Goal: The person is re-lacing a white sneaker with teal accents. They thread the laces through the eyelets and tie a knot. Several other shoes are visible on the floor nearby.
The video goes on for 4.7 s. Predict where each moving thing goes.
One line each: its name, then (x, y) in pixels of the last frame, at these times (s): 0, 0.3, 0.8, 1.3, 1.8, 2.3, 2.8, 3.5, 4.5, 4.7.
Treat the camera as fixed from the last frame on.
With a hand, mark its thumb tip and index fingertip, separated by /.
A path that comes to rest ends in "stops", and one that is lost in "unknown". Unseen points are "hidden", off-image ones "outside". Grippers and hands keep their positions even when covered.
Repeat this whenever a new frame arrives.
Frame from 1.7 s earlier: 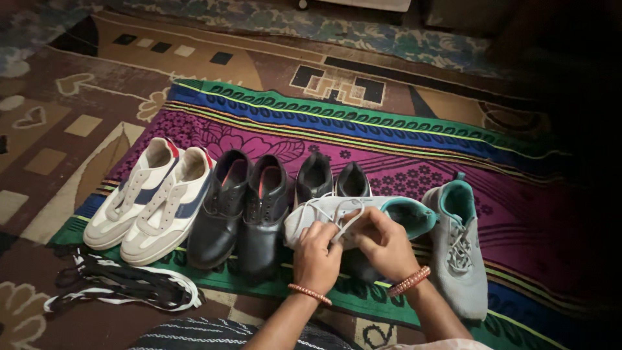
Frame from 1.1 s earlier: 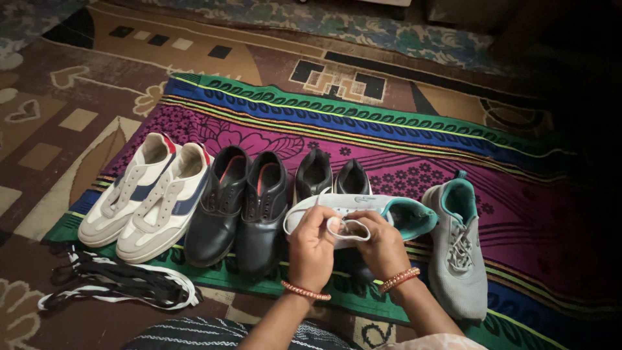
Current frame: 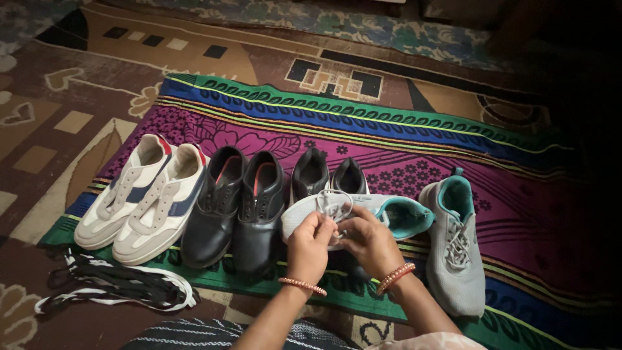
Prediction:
light grey shoelace: (333, 212) (333, 215) (334, 214) (335, 213) (337, 219) (330, 218) (321, 220) (327, 220) (343, 234) (337, 241)
left hand: (330, 219)/(334, 229) (322, 217)/(329, 224) (343, 236)/(341, 234) (335, 222)/(332, 235) (343, 245)/(346, 230) (327, 229)/(329, 239) (329, 239)/(330, 229) (337, 244)/(323, 207) (332, 250)/(343, 245) (323, 237)/(322, 226)
right hand: (345, 243)/(340, 230) (349, 239)/(351, 237) (351, 233)/(349, 234) (342, 246)/(342, 235) (357, 235)/(357, 238) (348, 247)/(343, 236) (349, 237)/(349, 247) (348, 237)/(336, 236) (362, 228)/(356, 210) (356, 230)/(351, 215)

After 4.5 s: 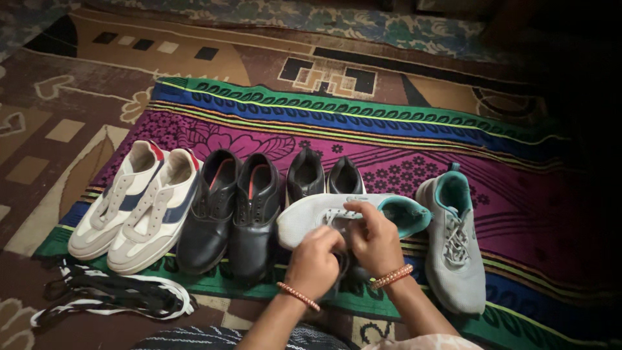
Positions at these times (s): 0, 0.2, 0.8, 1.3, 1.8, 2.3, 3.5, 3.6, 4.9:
light grey shoelace: (337, 231) (331, 239) (333, 257) (341, 253) (342, 261) (342, 236) (354, 217) (354, 220) (347, 215)
left hand: (327, 248)/(337, 243) (317, 235)/(315, 224) (317, 239)/(323, 224) (329, 242)/(326, 231) (328, 239)/(325, 229) (340, 241)/(334, 227) (347, 237)/(340, 238) (346, 236)/(338, 239) (350, 241)/(339, 239)
right hand: (356, 225)/(350, 207) (350, 227)/(344, 213) (338, 239)/(336, 231) (358, 229)/(351, 225) (359, 231)/(350, 214) (359, 210)/(365, 210) (368, 203)/(371, 185) (371, 202)/(383, 181) (351, 219)/(352, 214)

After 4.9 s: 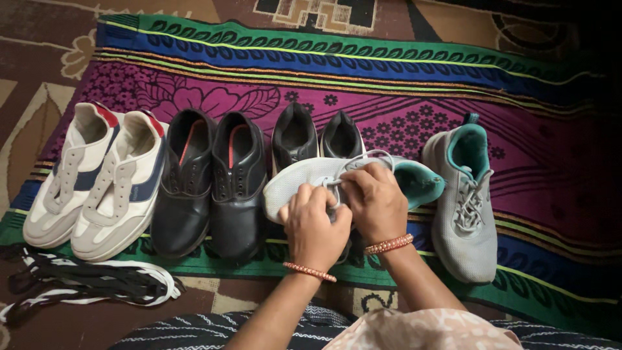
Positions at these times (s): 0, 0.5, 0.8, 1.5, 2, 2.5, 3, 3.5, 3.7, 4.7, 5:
light grey shoelace: (340, 178) (340, 177) (334, 192) (336, 193) (333, 186) (333, 189) (334, 190) (337, 195) (330, 200) (338, 188) (339, 187)
left hand: (344, 206)/(332, 205) (335, 202)/(330, 202) (342, 225)/(342, 224) (337, 195)/(332, 196) (334, 200)/(331, 203) (333, 210)/(331, 222) (332, 201)/(328, 214) (332, 192)/(330, 196) (329, 193)/(329, 196) (336, 207)/(334, 203) (344, 217)/(338, 214)
right hand: (345, 182)/(345, 177) (343, 183)/(343, 179) (342, 182)/(344, 178) (341, 188)/(341, 180) (340, 188)/(340, 181) (338, 191)/(345, 191) (339, 197)/(340, 195) (338, 206)/(342, 202) (330, 222)/(332, 214) (345, 185)/(343, 173) (340, 188)/(348, 178)

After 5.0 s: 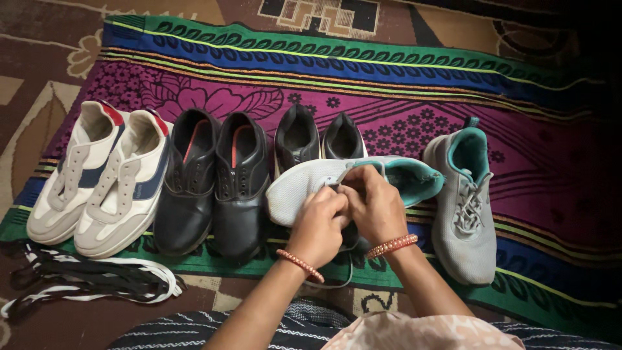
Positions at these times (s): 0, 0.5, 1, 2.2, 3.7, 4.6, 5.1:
light grey shoelace: (341, 187) (340, 190) (335, 195) (336, 187) (332, 226) (344, 201) (344, 178)
left hand: (346, 216)/(340, 213) (330, 191)/(330, 191) (329, 201)/(330, 199) (327, 190)/(328, 196) (323, 195)/(323, 194) (332, 205)/(326, 208) (335, 204)/(330, 207)
right hand: (343, 187)/(351, 177) (348, 201)/(347, 184) (338, 198)/(339, 184) (328, 211)/(330, 161) (329, 222)/(315, 177) (362, 189)/(365, 174) (370, 169)/(367, 123)

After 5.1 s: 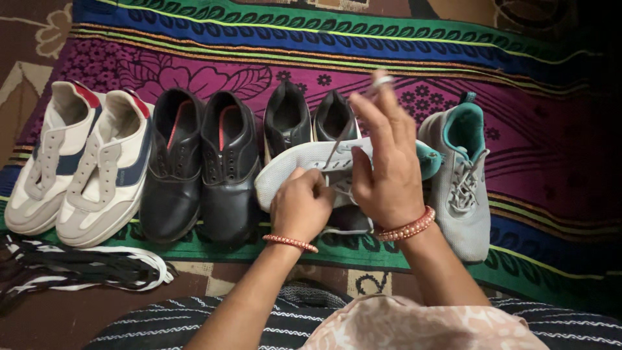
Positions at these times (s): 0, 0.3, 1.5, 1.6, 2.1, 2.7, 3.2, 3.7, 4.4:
light grey shoelace: (335, 160) (330, 155) (331, 175) (330, 178) (327, 174) (328, 186) (328, 189) (326, 185) (330, 176)
left hand: (327, 188)/(322, 191) (325, 188)/(321, 191) (322, 177)/(319, 182) (324, 181)/(321, 181) (323, 186)/(320, 191) (318, 174)/(317, 184) (324, 180)/(322, 186) (324, 182)/(320, 183) (330, 182)/(326, 192)
right hand: (363, 150)/(358, 99) (349, 154)/(366, 112) (331, 197)/(333, 181) (332, 205)/(332, 185) (335, 191)/(330, 169) (330, 202)/(345, 198) (327, 222)/(336, 212) (338, 204)/(328, 184) (333, 180)/(338, 177)

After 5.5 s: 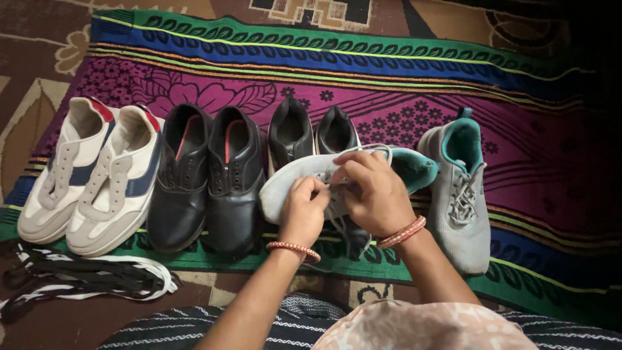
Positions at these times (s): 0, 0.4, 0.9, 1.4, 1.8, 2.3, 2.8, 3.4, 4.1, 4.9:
left hand: (327, 191)/(323, 194) (345, 227)/(345, 224) (335, 194)/(327, 197) (341, 210)/(333, 214) (354, 229)/(344, 233) (335, 197)/(326, 202) (330, 202)/(326, 213) (329, 200)/(326, 207) (333, 197)/(328, 201) (334, 196)/(328, 201)
right hand: (346, 193)/(339, 183) (342, 177)/(344, 173) stops

